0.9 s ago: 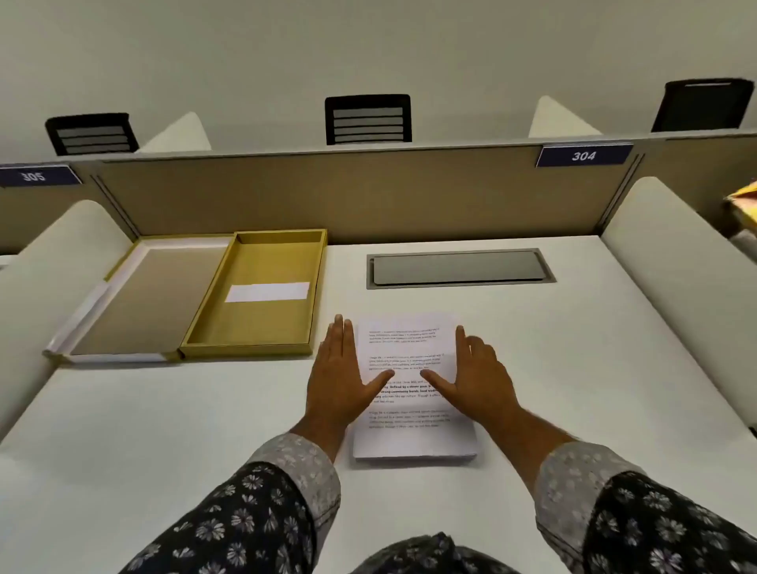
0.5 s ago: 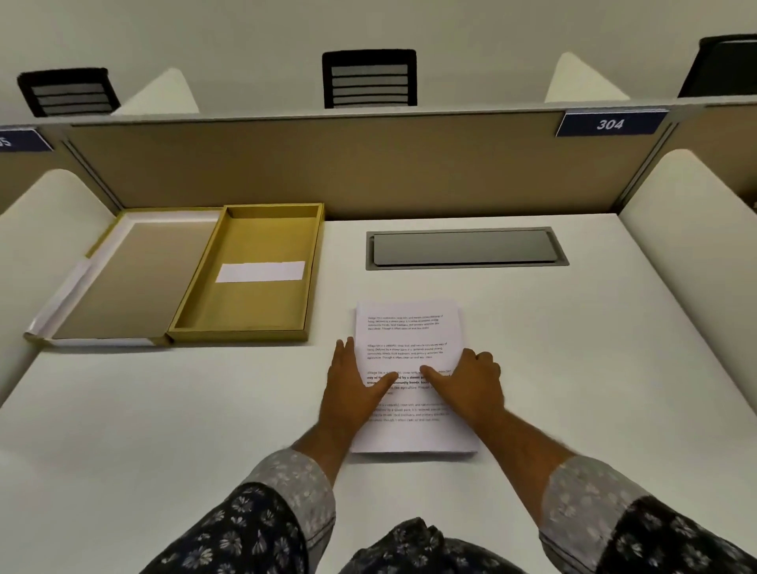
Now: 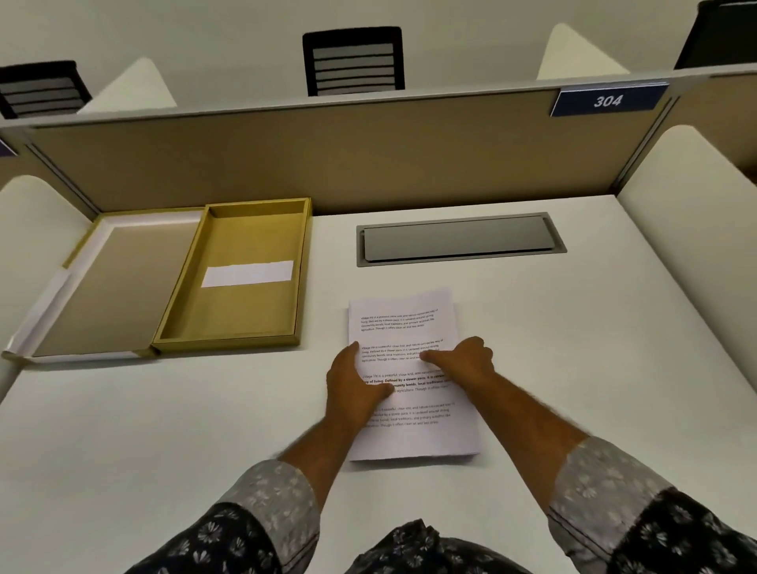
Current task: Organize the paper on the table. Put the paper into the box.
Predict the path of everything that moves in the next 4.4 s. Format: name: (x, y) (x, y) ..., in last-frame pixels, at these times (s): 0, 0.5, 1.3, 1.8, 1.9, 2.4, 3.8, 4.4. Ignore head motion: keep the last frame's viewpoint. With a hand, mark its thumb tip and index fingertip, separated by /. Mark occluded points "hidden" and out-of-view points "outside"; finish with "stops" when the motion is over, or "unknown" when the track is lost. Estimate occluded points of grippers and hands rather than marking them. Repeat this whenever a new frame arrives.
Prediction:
stack of printed white paper: (408, 370) (408, 370) (405, 362) (425, 372) (425, 374) (414, 364) (221, 263) (220, 262)
left hand: (393, 389)/(354, 348) (386, 395)/(352, 349) (375, 374)/(360, 344) (387, 389)/(380, 365) (386, 401)/(383, 377) (380, 409)/(378, 396) (213, 303)/(207, 291) (212, 318)/(203, 281)
right hand: (420, 354)/(458, 349) (434, 361)/(457, 346) (452, 372)/(452, 348) (462, 383)/(465, 348) (463, 386)/(464, 353) (463, 405)/(457, 374) (276, 299)/(282, 297) (279, 299)/(291, 275)

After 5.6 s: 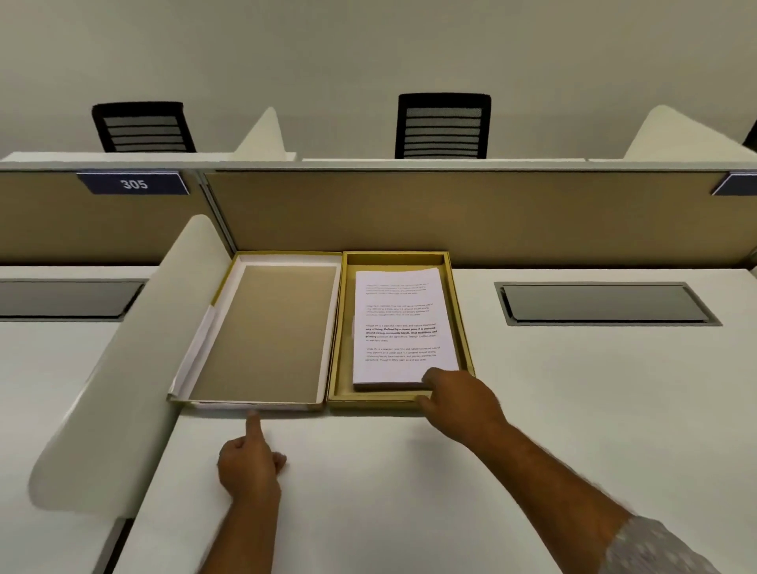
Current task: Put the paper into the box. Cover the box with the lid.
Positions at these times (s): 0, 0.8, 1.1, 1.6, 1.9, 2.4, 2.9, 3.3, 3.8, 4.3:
yellow box lid with white panel: (265, 329) (295, 287) (376, 279) (409, 325) (405, 327) (397, 327) (400, 323) (402, 328) stops
left hand: (253, 410)/(269, 440) (327, 379)/(290, 357) (356, 392)/(340, 361) (346, 393)/(325, 388) (346, 398)/(330, 381) (338, 400)/(326, 379) (347, 353)/(334, 342) (360, 332)/(337, 308) (366, 307)/(342, 288) (361, 326)/(350, 306)
right hand: (415, 396)/(419, 384) (327, 349)/(346, 318) (373, 327)/(394, 318) (485, 401)/(478, 398) (482, 404)/(472, 394) (466, 390)/(471, 382) (457, 367)/(470, 349) (439, 324)/(456, 299) (426, 325)/(451, 288) (429, 342)/(455, 300)

